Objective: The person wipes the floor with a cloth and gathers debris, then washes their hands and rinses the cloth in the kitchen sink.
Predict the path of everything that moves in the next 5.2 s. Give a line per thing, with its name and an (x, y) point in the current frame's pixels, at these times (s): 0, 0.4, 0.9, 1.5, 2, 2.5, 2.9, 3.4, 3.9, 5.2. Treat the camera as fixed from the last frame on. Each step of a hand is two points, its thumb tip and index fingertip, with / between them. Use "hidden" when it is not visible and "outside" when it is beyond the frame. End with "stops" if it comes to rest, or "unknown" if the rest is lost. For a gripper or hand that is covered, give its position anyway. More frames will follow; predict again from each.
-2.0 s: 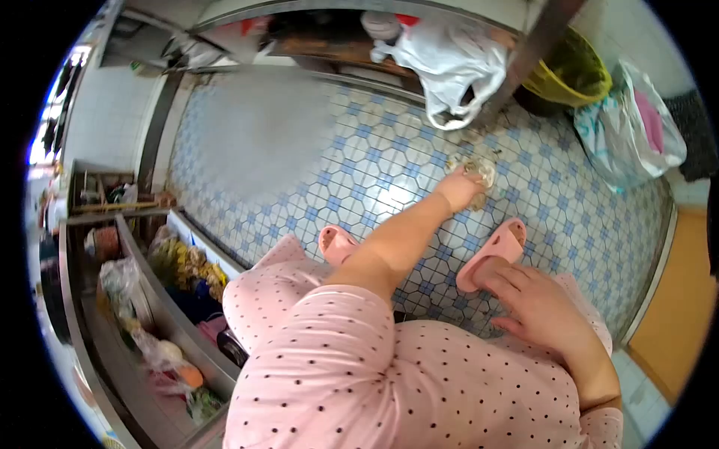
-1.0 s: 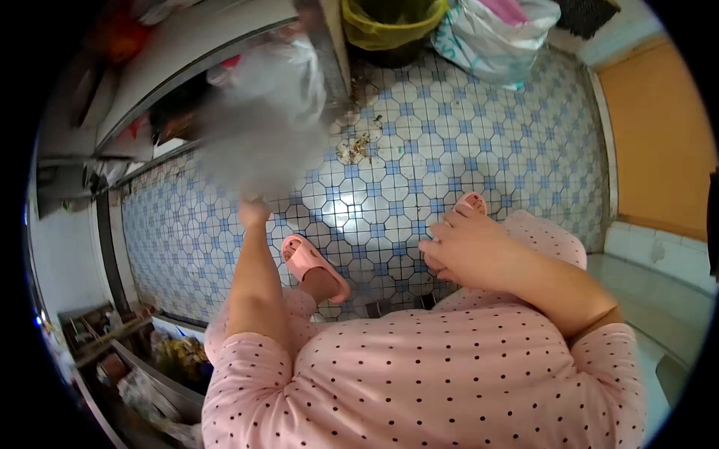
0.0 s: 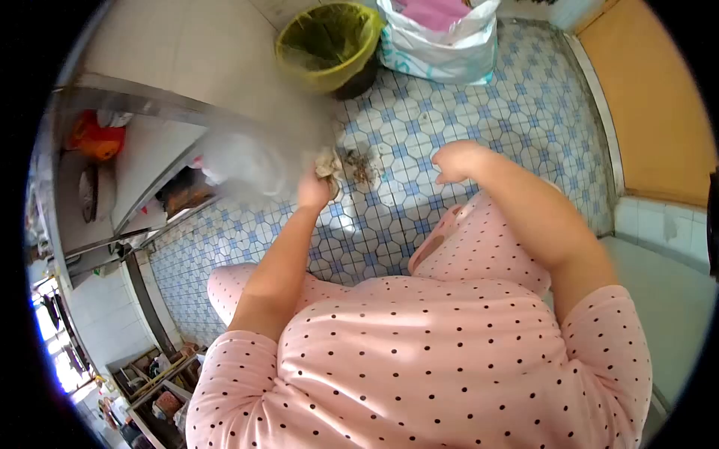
dirty off-white cloth: (328, 165) (342, 146) (336, 135) (320, 166) (341, 150) (352, 133) (363, 121) (350, 61) (372, 33) (341, 78)
black waste bin with yellow liner: (331, 51) (331, 51) (331, 41) (405, 105) (513, 100) (509, 108) stops
left hand: (323, 175)/(318, 160) (341, 158)/(336, 142) (335, 144)/(333, 129) (314, 179)/(312, 161) (338, 158)/(335, 138) (347, 138)/(342, 114) (352, 135)/(361, 113) (351, 72)/(351, 60) (375, 37)/(374, 36) (333, 89)/(333, 83)
right hand: (441, 184)/(440, 166) (404, 173)/(397, 153) (352, 44)/(372, 44) (457, 114)/(448, 108) (539, 132)/(532, 134) (457, 103)/(441, 96) (379, 123)/(376, 107) (413, 117)/(431, 95) (408, 124)/(430, 97) (412, 126)/(431, 98)

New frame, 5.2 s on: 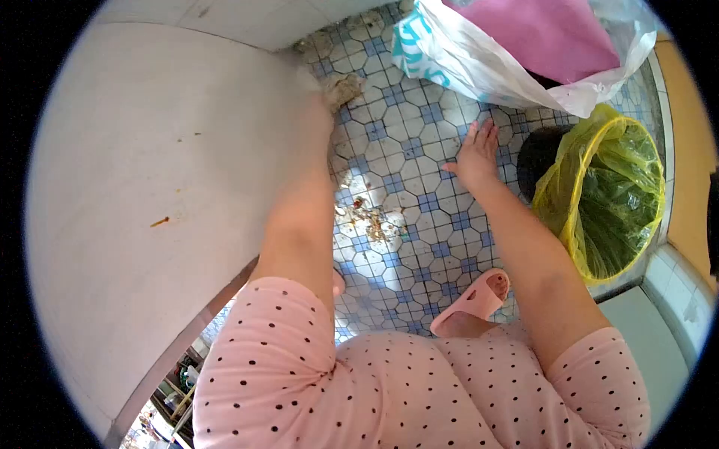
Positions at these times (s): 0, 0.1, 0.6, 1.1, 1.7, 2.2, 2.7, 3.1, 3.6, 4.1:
dirty off-white cloth: (336, 89) (350, 122) (375, 189) (356, 206) (377, 216) hidden outside (359, 241) (377, 215) (412, 197)
small pile of debris: (370, 221) (370, 221) (384, 227) (374, 225) (394, 209) hidden hidden hidden hidden hidden
left hand: (324, 109)/(324, 97) (343, 151)/(342, 133) (352, 222)/(354, 201) (336, 233)/(326, 205) (375, 233)/(377, 216) unknown
right hand: (448, 164)/(478, 122) (448, 164)/(478, 122) (452, 163)/(472, 124) (405, 226)/(389, 198) (390, 223)/(383, 212) unknown

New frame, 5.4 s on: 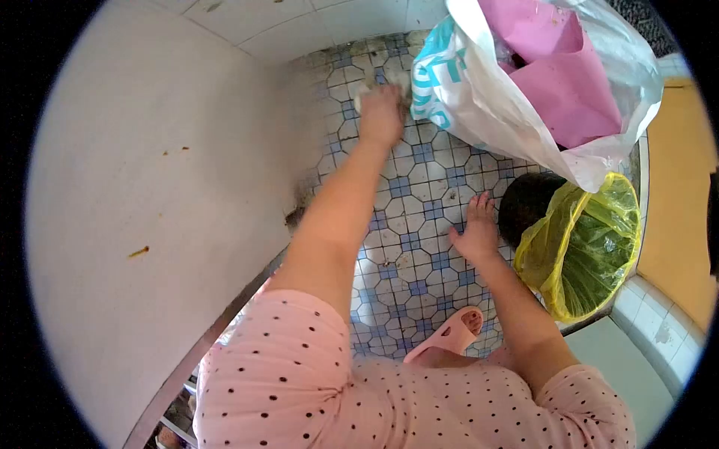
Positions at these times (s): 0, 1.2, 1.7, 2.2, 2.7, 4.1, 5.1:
dirty off-white cloth: (383, 92) hidden (302, 70) (443, 188) (418, 232) (368, 306) (496, 356)
black waste bin with yellow liner: (573, 244) (573, 244) (573, 244) (573, 244) (573, 244) (327, 97) (321, 90)
left hand: (396, 107)/(396, 93) (318, 155)/(316, 134) (299, 95)/(293, 75) (420, 215)/(429, 196) (396, 261)/(408, 240) (362, 316)/(350, 286) (450, 372)/(482, 349)
right hand: (453, 229)/(476, 197) (459, 230)/(479, 197) (462, 231)/(477, 198) (467, 225)/(481, 197) (528, 294)/(510, 284) (346, 181)/(369, 167) (481, 364)/(496, 335)

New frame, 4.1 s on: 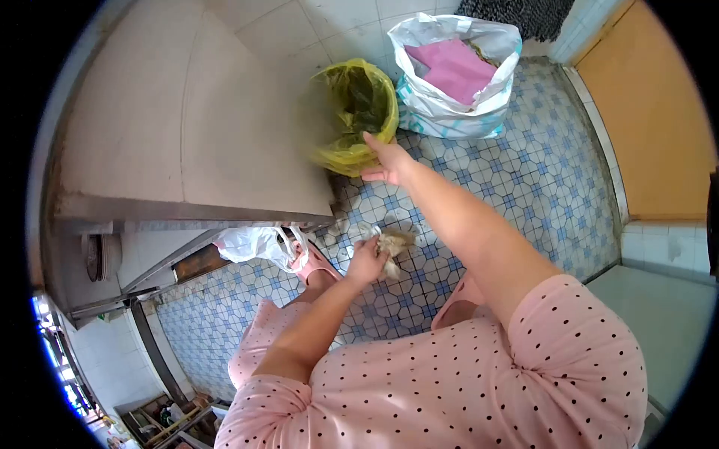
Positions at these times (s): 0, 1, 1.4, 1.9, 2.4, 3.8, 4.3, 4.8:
dirty off-white cloth: (390, 247) (472, 218) (524, 279) (505, 411) (477, 400) (467, 416) (493, 367) (466, 388)
left hand: (386, 253)/(376, 235) (442, 229)/(453, 202) (373, 301)/(396, 285) (347, 307)/(366, 303) (438, 337)/(451, 336) (446, 330)/(457, 329) (431, 333)/(443, 331) (440, 341)/(448, 338)
right hand: (367, 136)/(378, 144) (461, 220)/(467, 207) (518, 291)/(534, 274) (505, 418)/(512, 413) (472, 406)/(475, 413) (453, 417)/(461, 423) (476, 369)/(491, 372) (448, 380)/(460, 384)

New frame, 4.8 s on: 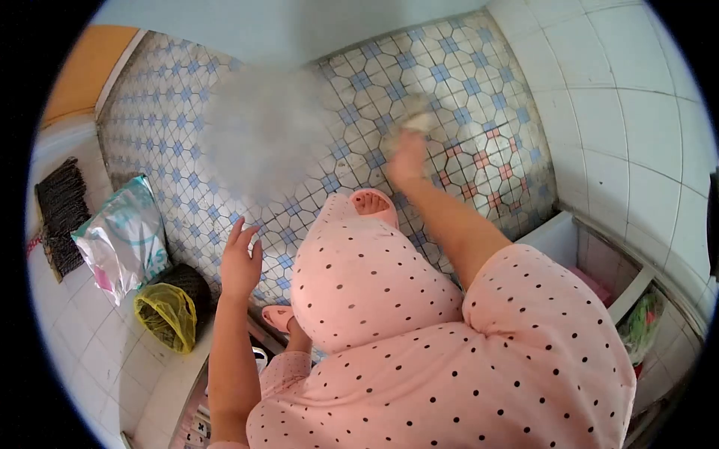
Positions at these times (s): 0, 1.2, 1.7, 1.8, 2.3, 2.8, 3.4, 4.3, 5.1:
dirty off-white cloth: (411, 121) (484, 46) (274, 109) (272, 110) (394, 73) (402, 74) (280, 145) (469, 99) (498, 61)
left hand: (257, 243)/(256, 229) (250, 243)/(248, 229) (270, 265)/(269, 250) (268, 269)/(266, 254) (267, 270)/(265, 257) (261, 278)/(259, 265) (259, 278)/(256, 266) (260, 256)/(260, 245) (285, 225)/(285, 212)
right hand: (397, 154)/(403, 134) (478, 61)/(492, 53) (292, 128)/(284, 107) (287, 123)/(285, 100) (379, 105)/(379, 80) (413, 96)/(417, 71) (307, 156)/(293, 137) (464, 114)/(475, 107) (480, 62)/(494, 59)

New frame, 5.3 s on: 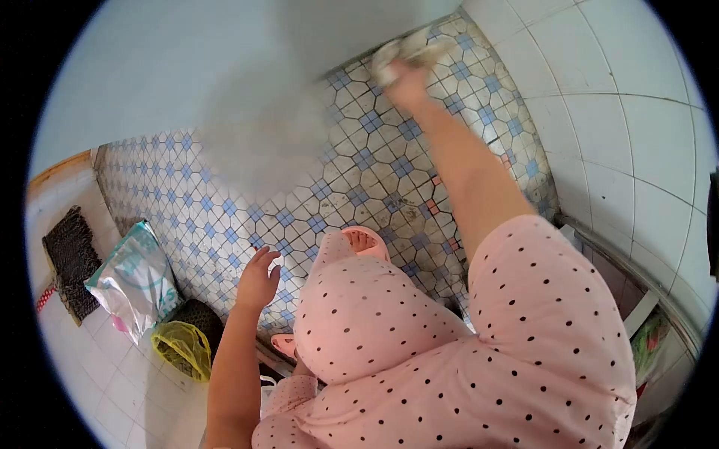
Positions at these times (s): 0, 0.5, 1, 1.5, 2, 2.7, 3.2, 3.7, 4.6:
dirty off-white cloth: (406, 56) (500, 88) (453, 33) (306, 117) (187, 336) (209, 439) (218, 351) (230, 308) (274, 233)
left hand: (277, 269)/(276, 256) (256, 293)/(255, 283) (261, 287)/(260, 275) (258, 304)/(256, 292) (195, 387)/(181, 372) (210, 446)/(194, 431) (232, 360)/(211, 342) (243, 322)/(227, 305) (292, 253)/(289, 241)
right hand: (387, 84)/(390, 69) (493, 102)/(510, 95) (440, 37)/(458, 14) (300, 160)/(294, 137) (204, 338)/(187, 332) (220, 438)/(194, 443) (242, 420)/(210, 408) (186, 360)/(162, 338) (195, 356)/(162, 326)

